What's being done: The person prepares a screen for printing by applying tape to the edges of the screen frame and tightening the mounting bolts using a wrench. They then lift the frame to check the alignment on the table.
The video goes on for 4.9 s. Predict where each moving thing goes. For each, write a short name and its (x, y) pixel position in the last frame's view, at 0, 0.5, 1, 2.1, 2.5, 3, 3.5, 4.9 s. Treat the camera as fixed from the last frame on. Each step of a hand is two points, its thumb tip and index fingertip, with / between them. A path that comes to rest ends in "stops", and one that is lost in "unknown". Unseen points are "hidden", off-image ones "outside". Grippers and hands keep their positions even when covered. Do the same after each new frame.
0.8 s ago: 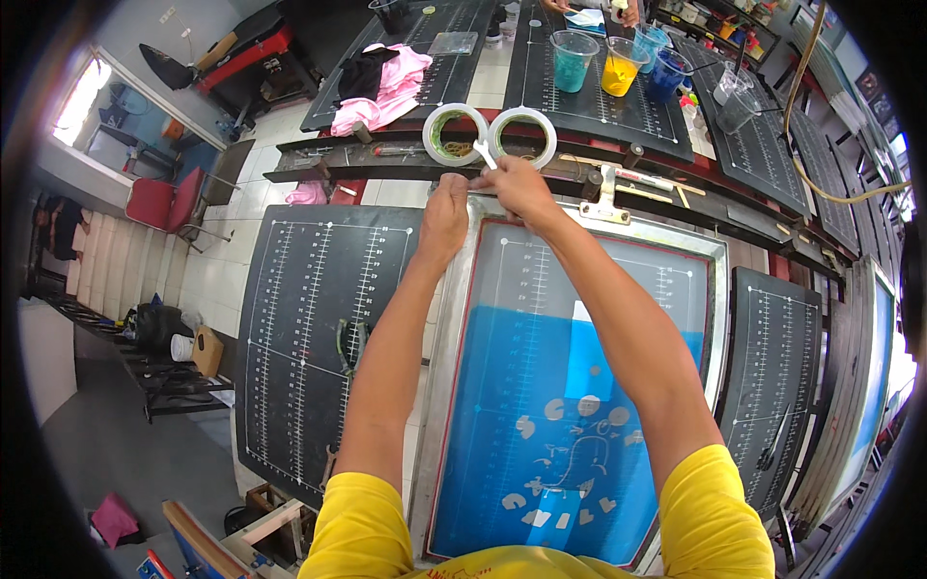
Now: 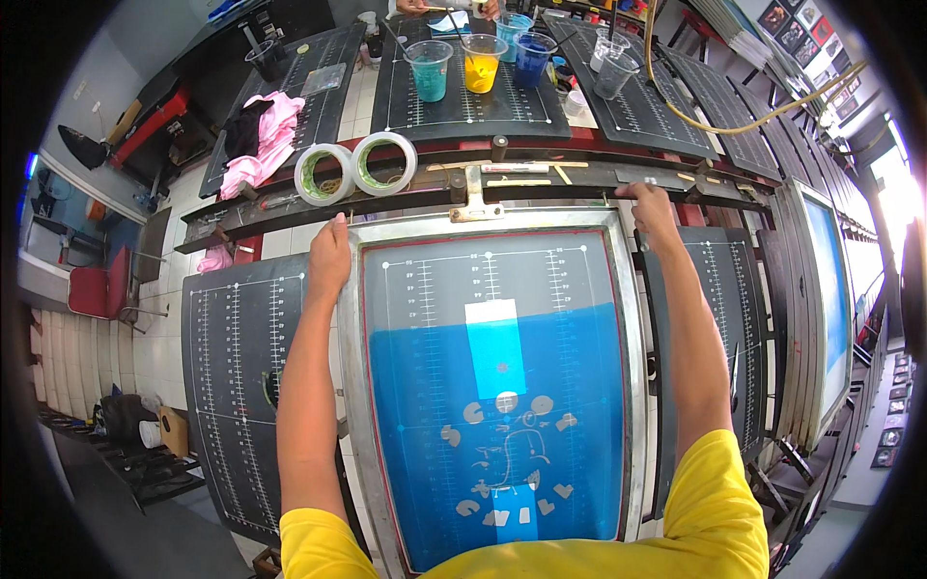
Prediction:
right hand: (629, 189)/(620, 200) (627, 186)/(618, 194) (623, 185)/(619, 194) (623, 215)/(610, 206) (624, 216)/(612, 205) (632, 206)/(621, 205) (633, 181)/(622, 178) (628, 211)/(616, 203)

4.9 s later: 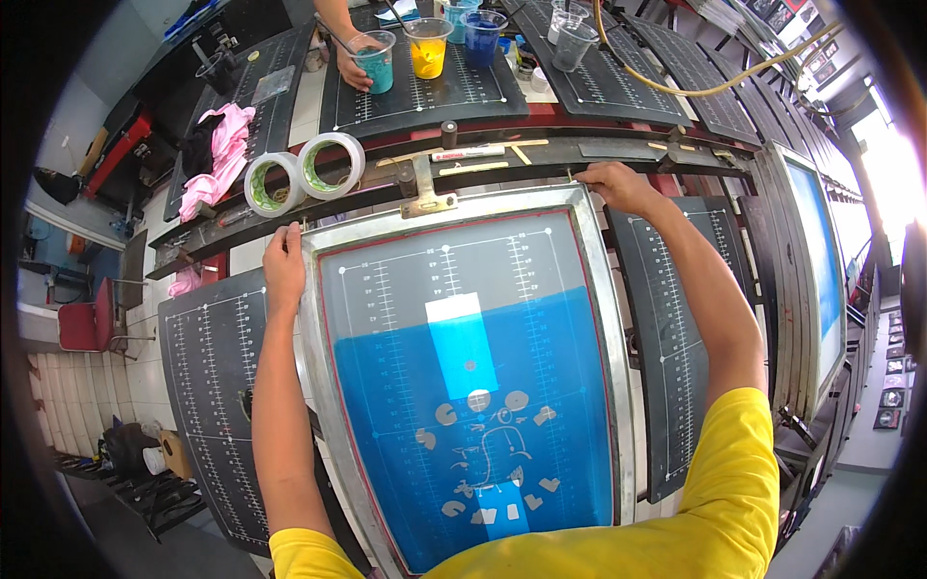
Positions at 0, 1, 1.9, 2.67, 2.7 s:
small metal wrench: (581, 178) (583, 178) hidden (654, 347) (653, 367)
left hand: (294, 223)/(298, 236) (493, 245)/(487, 205) (489, 242)/(486, 205) (485, 234)/(484, 199) (483, 234)/(482, 199)
right hand: (593, 187)/(580, 180) (594, 191)/(579, 182) (590, 182)/(581, 180) (645, 355)/(646, 341) (643, 376)/(644, 362)

